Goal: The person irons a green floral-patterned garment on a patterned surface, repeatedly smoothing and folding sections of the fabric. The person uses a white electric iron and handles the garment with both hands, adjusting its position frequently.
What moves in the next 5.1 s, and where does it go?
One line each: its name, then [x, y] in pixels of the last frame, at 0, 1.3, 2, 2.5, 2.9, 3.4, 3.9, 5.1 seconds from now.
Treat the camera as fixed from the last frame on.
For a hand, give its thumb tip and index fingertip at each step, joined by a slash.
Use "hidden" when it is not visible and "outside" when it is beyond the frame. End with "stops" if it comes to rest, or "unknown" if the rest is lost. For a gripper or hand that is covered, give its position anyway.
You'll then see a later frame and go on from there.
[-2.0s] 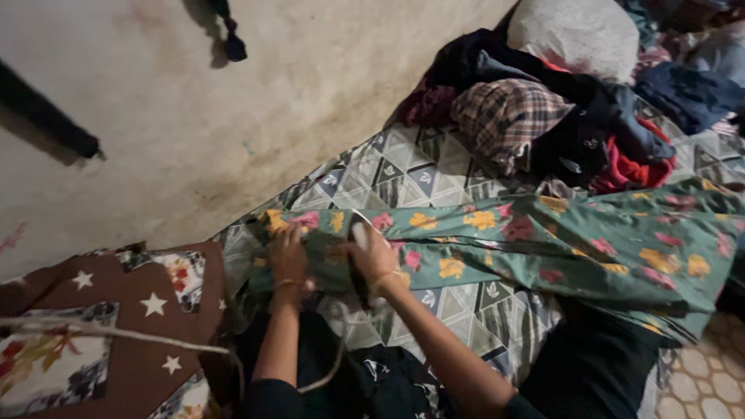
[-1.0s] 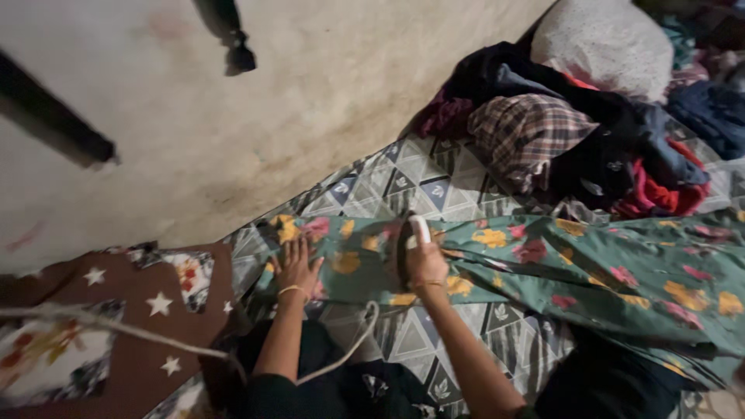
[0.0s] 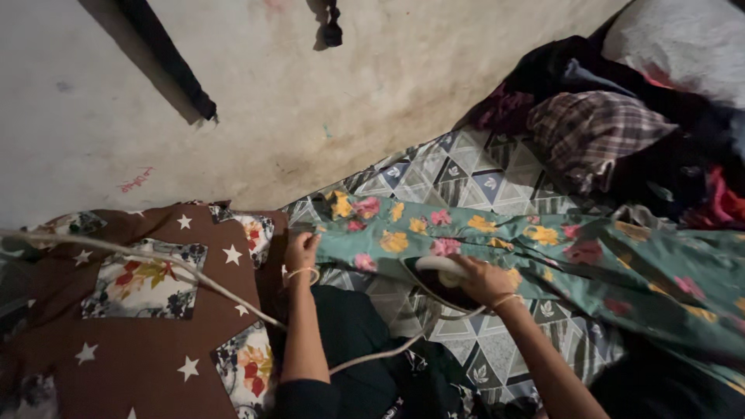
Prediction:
white electric iron: [445, 280] [473, 313] [483, 329] [483, 329] [478, 331] [457, 290] [406, 276] [414, 266]
left hand: [321, 232]/[312, 232] [326, 254]/[313, 243] [323, 241]/[315, 247] [316, 260]/[296, 257] [320, 255]/[296, 246] [314, 247]/[298, 249] [308, 238]/[299, 238] [370, 230]/[368, 230]
right hand: [460, 279]/[453, 255] [484, 310]/[484, 290] [520, 293]/[516, 289] [516, 311]/[512, 304] [485, 333]/[483, 308] [462, 288]/[462, 263] [400, 276]/[410, 262] [409, 258]/[427, 256]

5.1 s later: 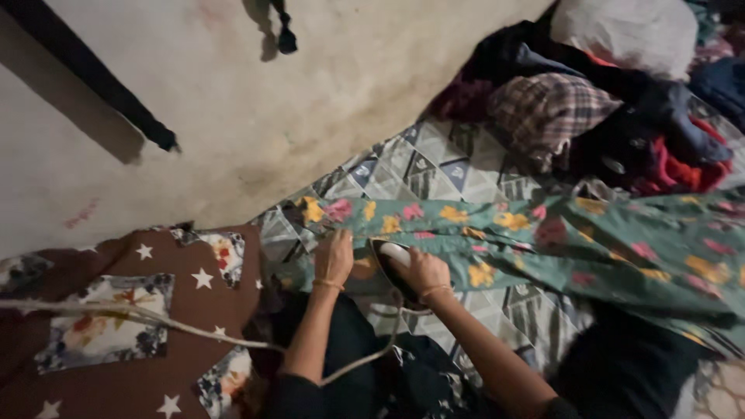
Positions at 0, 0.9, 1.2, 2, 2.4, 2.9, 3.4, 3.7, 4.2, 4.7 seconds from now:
white electric iron: [399, 268] [415, 244] [440, 239] [489, 282] [453, 268] [383, 241] [386, 244] [386, 245] [385, 244] [384, 230]
left hand: [349, 237]/[347, 237] [369, 243]/[352, 220] [370, 242]/[352, 220] [309, 219]/[300, 217] [316, 198]/[299, 199] [314, 192]/[316, 194] [304, 193]/[292, 192] [307, 195]/[289, 185] [294, 209]/[285, 198] [358, 216]/[345, 196]
right hand: [393, 261]/[411, 256] [405, 239]/[404, 221] [435, 231]/[436, 218] [490, 271]/[492, 251] [451, 266]/[452, 243] [378, 235]/[374, 216] [382, 242]/[378, 224] [382, 241]/[378, 224] [380, 242]/[377, 224] [379, 229]/[377, 216]

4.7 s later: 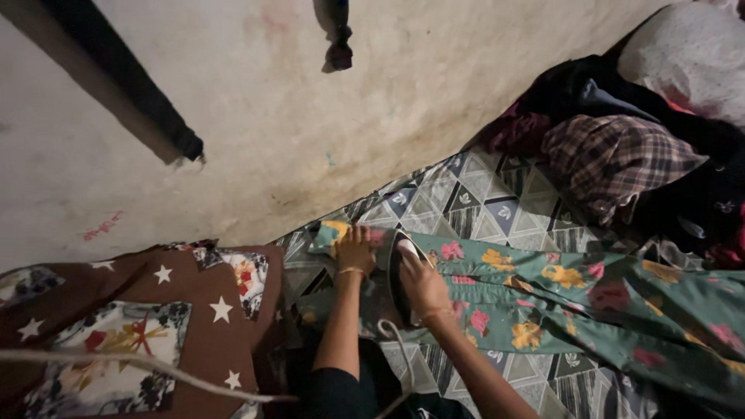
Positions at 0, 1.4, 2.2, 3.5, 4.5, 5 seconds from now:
white electric iron: [409, 272] [409, 255] [278, 238] [309, 245] stops
green floral garment: [559, 300] [569, 318] [569, 318] [575, 309] [577, 315] [566, 309]
left hand: [378, 247]/[368, 224] [422, 284]/[412, 279] [297, 244]/[292, 241] [468, 319]/[465, 289] [479, 304]/[478, 272] [534, 326]/[524, 305]
right hand: [403, 269]/[402, 255] [446, 341]/[481, 298] [500, 369]/[507, 337] outside outside outside

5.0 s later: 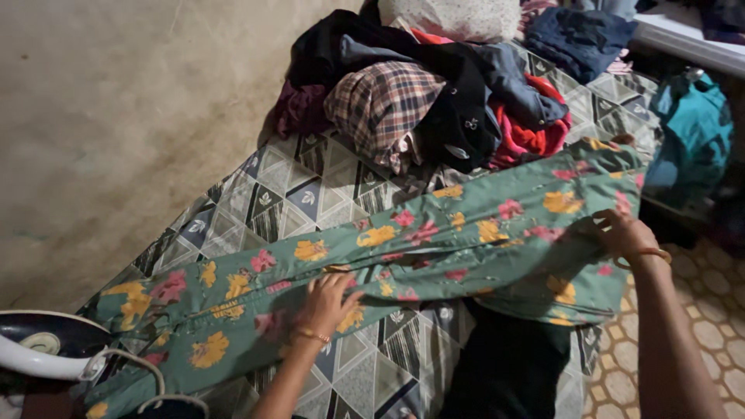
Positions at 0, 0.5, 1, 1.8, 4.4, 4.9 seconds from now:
green floral garment: [390, 261] [391, 258] [387, 263] [390, 263] [265, 305] [258, 312]
left hand: [360, 294]/[350, 276] [392, 299]/[382, 282] [386, 275]/[377, 261] [364, 322]/[364, 310] [202, 312]/[189, 325] [194, 322]/[167, 314]
right hand: [583, 229]/[591, 217] [578, 241]/[578, 228] [575, 196]/[587, 173] [599, 242]/[607, 254] [366, 273]/[382, 264] [372, 270]/[390, 258]

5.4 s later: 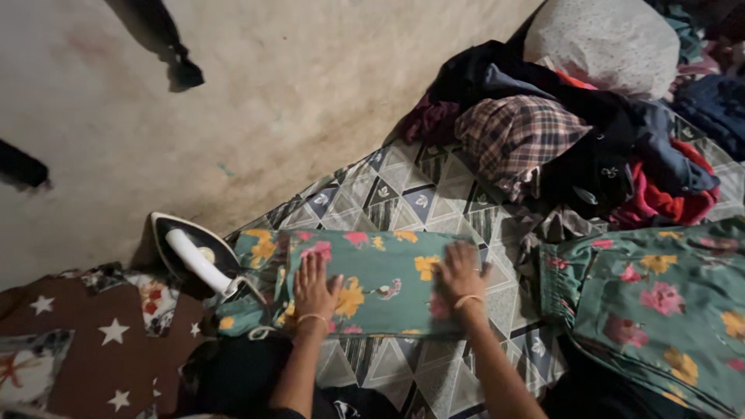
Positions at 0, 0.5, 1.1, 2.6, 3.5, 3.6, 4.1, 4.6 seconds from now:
white electric iron: [196, 257] [198, 253] [291, 221] [486, 299] [439, 272] [436, 264] [395, 270] [345, 286]
left hand: [343, 278]/[325, 253] [225, 260]/[206, 266] [302, 280]/[294, 262] [336, 290]/[314, 260] [318, 286]/[297, 259] [315, 283]/[291, 258] [298, 274]/[275, 255] [284, 269]/[260, 253]
right hand: [438, 267]/[450, 247] [468, 328]/[488, 307] [544, 350]/[569, 329] [502, 300]/[506, 271] [447, 267]/[455, 241] [441, 255]/[449, 230] [401, 262]/[406, 237] [346, 281]/[352, 254]

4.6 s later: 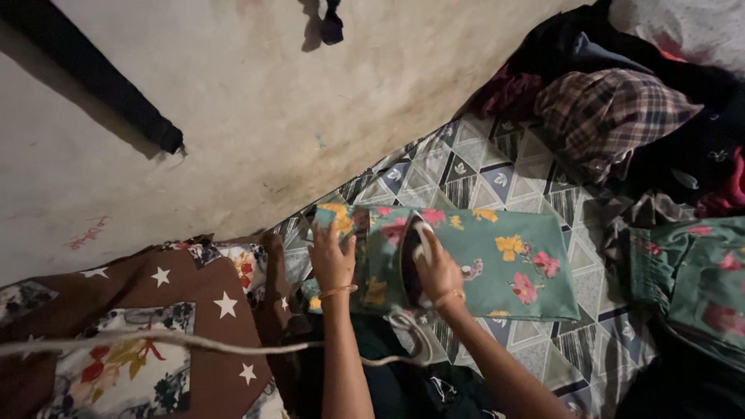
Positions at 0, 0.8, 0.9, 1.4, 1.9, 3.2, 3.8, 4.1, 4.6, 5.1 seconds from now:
white electric iron: [417, 258] [364, 238] [371, 265] [429, 323] [542, 333] [547, 333] [595, 341] [619, 350] [632, 352] [616, 355]
green floral garment: [448, 263] [448, 263] [448, 263] [445, 259] [438, 264] [447, 249] [499, 254] [502, 259] [502, 261] [541, 241]
left hand: [354, 238]/[331, 221] [339, 234]/[324, 224] [334, 233]/[322, 222] [329, 241]/[303, 239] [332, 243]/[324, 251] [363, 243]/[352, 235] [470, 233]/[462, 211] [548, 254]/[530, 227] [453, 234]/[443, 233] [516, 218]/[507, 196]
right hand: [419, 253]/[426, 227] [362, 233]/[361, 210] [369, 259]/[366, 237] [429, 324]/[421, 296] [549, 335]/[558, 301] [559, 339]/[568, 307] [603, 350]/[625, 324] [625, 361]/[651, 335] [635, 360]/[663, 338] [620, 358]/[647, 337]

